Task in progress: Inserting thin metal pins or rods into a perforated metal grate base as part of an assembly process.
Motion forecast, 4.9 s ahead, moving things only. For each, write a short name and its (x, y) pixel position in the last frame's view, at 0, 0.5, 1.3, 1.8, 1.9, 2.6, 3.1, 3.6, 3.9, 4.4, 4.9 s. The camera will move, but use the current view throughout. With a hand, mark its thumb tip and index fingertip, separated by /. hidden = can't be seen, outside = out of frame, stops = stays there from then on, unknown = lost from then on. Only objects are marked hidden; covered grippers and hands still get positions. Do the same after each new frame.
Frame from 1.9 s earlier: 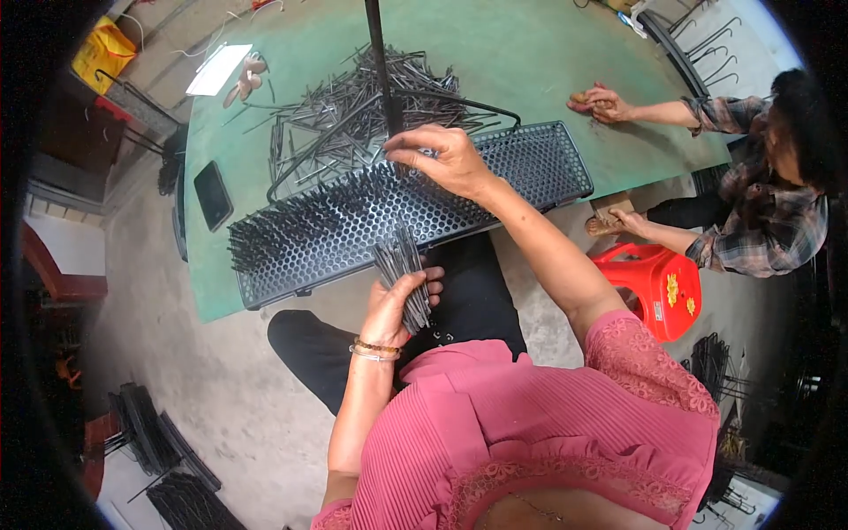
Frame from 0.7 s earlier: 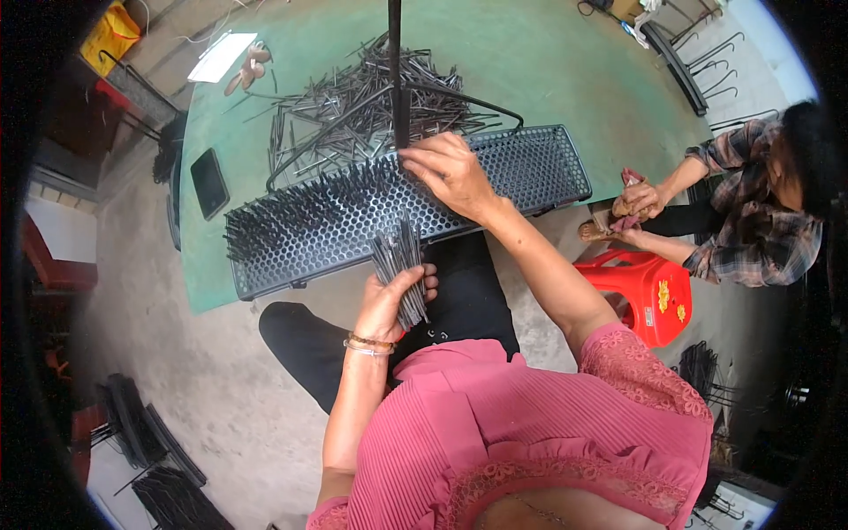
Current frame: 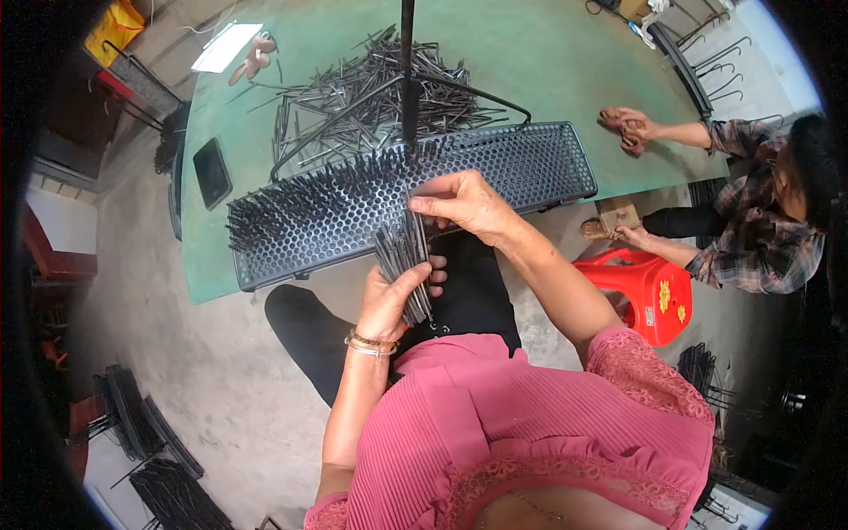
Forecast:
small pinch of metal pins: hidden hidden hidden hidden hidden hidden hidden (414, 209) (413, 217) (417, 154) hidden
left hand: (426, 266)/(428, 249) (421, 265)/(423, 253) (420, 268)/(422, 256) (419, 269)/(422, 255) (418, 269)/(421, 254) (418, 269)/(422, 256) (419, 266)/(422, 250) (409, 259)/(415, 256) stops
right hand: (412, 206)/(411, 205) (425, 143)/(421, 141) (411, 155)/(412, 132) (405, 168)/(397, 150) (405, 171)/(396, 153) (404, 169)/(398, 154) (405, 214)/(405, 214) (412, 186)/(413, 187) (417, 191)/(415, 190) (423, 150)/(423, 138) (414, 166)/(413, 156)

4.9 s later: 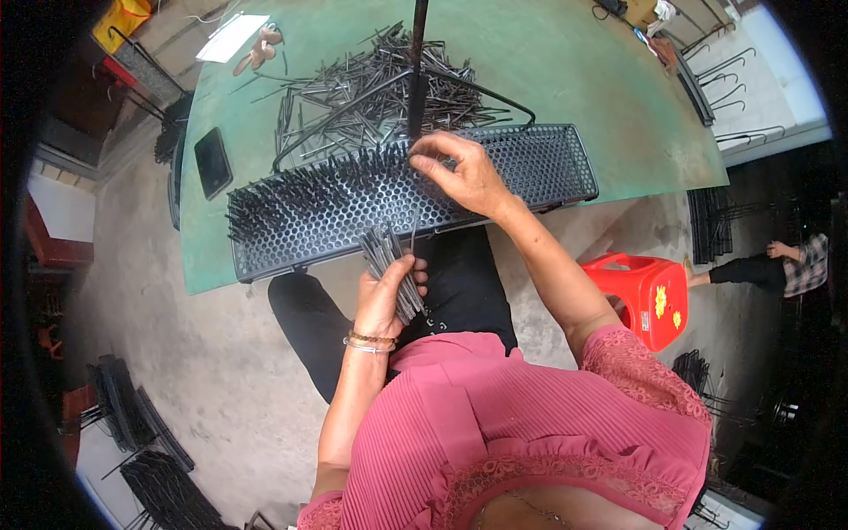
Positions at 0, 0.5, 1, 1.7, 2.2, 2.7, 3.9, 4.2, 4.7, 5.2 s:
right hand: (418, 161)/(418, 152) (421, 164)/(421, 154) (422, 169)/(425, 158) (418, 147)/(422, 135) (412, 150)/(417, 143) (415, 162)/(420, 142) (402, 155)/(401, 129) (398, 153)/(397, 134) (396, 158)/(394, 140) (389, 179)/(382, 163)

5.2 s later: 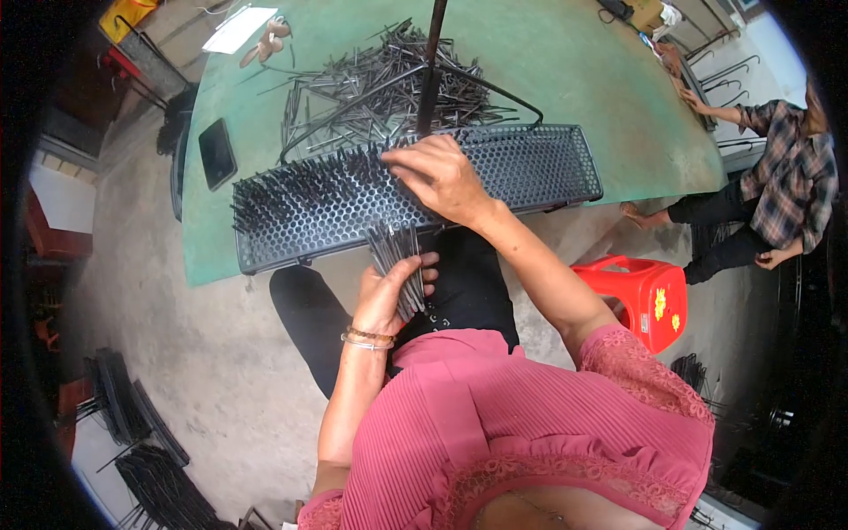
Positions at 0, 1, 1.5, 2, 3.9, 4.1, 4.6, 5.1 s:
small pinch of metal pins: hidden hidden hidden (424, 230) (425, 155) (424, 155) hidden hidden
right hand: (398, 174)/(392, 157) (396, 176)/(390, 158) (415, 187)/(413, 176) (424, 203)/(418, 199) (438, 150)/(436, 138) (438, 151)/(436, 141) (423, 168)/(420, 150) (422, 173)/(419, 156)

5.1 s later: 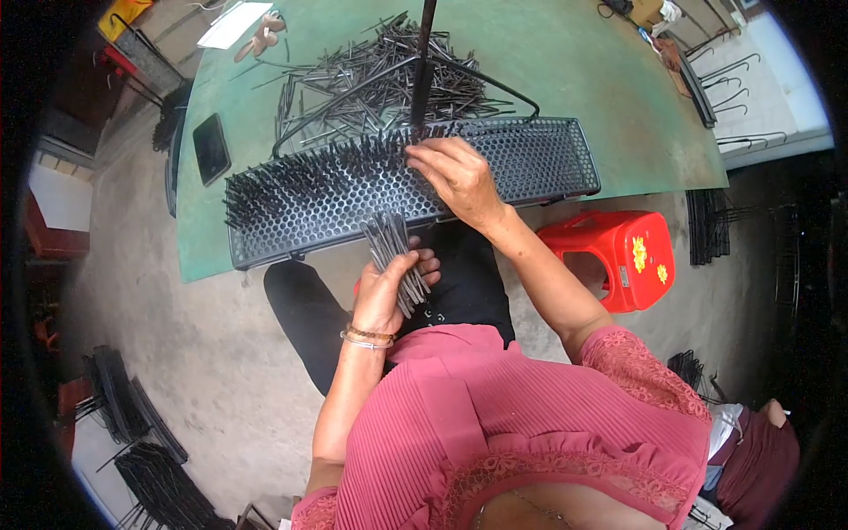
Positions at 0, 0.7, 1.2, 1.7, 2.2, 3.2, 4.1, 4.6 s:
bundle of thin metal pins: (396, 261) (370, 261) (361, 264) (362, 272) (363, 273) (366, 272) (361, 271) (329, 286)
small pinch of metal pins: hidden (391, 235) (374, 209) (374, 152) (367, 163) hidden hidden hidden
left hand: (412, 253)/(419, 243) (392, 255)/(394, 244) (376, 250)/(383, 248) (377, 256)/(384, 254) (378, 258)/(382, 253) (380, 258)/(385, 249) (368, 256)/(378, 246) (339, 272)/(347, 259)
right hand: (416, 166)/(414, 148) (389, 219)/(390, 221) (378, 176)/(376, 177) (382, 146)/(378, 134) (379, 158)/(373, 147) (358, 183)/(348, 171) (366, 183)/(357, 167) (329, 219)/(330, 219)

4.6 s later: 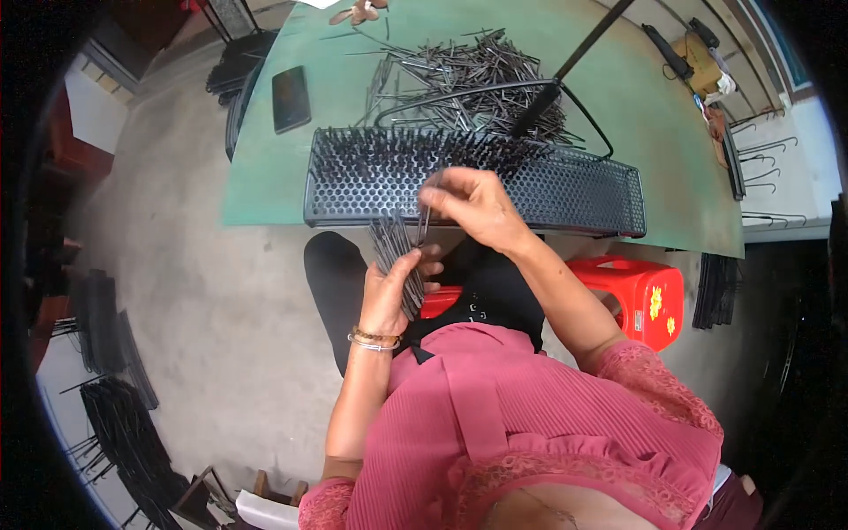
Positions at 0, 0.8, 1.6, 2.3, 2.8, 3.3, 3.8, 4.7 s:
bundle of thin metal pins: (400, 262) (390, 262) (384, 263) (381, 260) (369, 260) (395, 260) stops
left hand: (416, 251)/(423, 242) (400, 253)/(407, 245) (397, 256)/(400, 244) (395, 256)/(399, 242) (385, 250)/(390, 237) (410, 259)/(420, 250) (406, 255)/(412, 242) (408, 255)/(414, 242)
right hand: (427, 197)/(424, 198) (390, 163)/(390, 137) (388, 212)/(382, 194) (395, 162)/(401, 153) (373, 176)/(382, 164) (402, 225)/(409, 235) (420, 151)/(421, 137) (411, 156)/(413, 137)

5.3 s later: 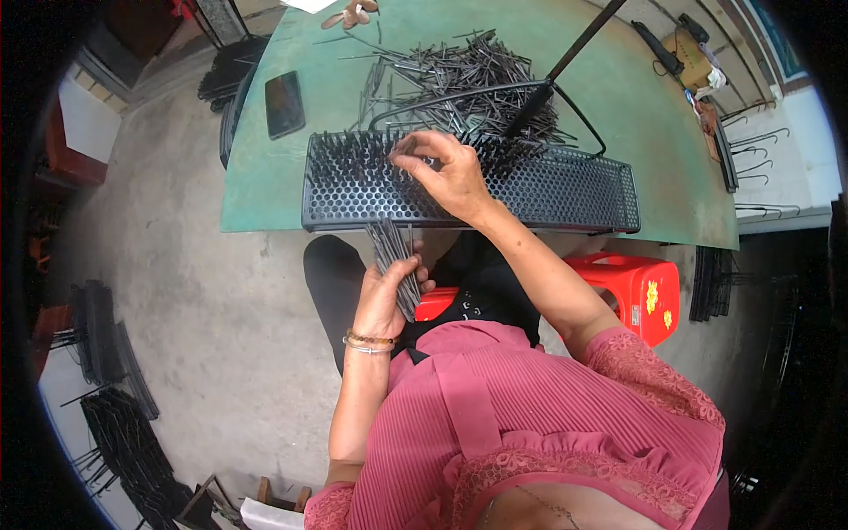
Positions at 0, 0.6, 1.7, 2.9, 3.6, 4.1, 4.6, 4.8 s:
bundle of thin metal pins: (396, 266) (400, 266) (411, 257) (418, 255) (415, 255) (414, 259) (407, 263) (399, 271)
left hand: (412, 259)/(418, 244) (416, 260)/(422, 246) (425, 252)/(431, 239) (429, 249)/(437, 240) (426, 241)/(435, 236) (424, 248)/(433, 242) (420, 253)/(426, 246) (413, 262)/(418, 253)
right hand: (405, 163)/(407, 144) (404, 174)/(402, 143) (411, 170)/(397, 150) (426, 224)/(422, 223) (450, 142)/(443, 131) (441, 148)/(436, 136) (419, 176)/(415, 158) (420, 177)/(414, 161)

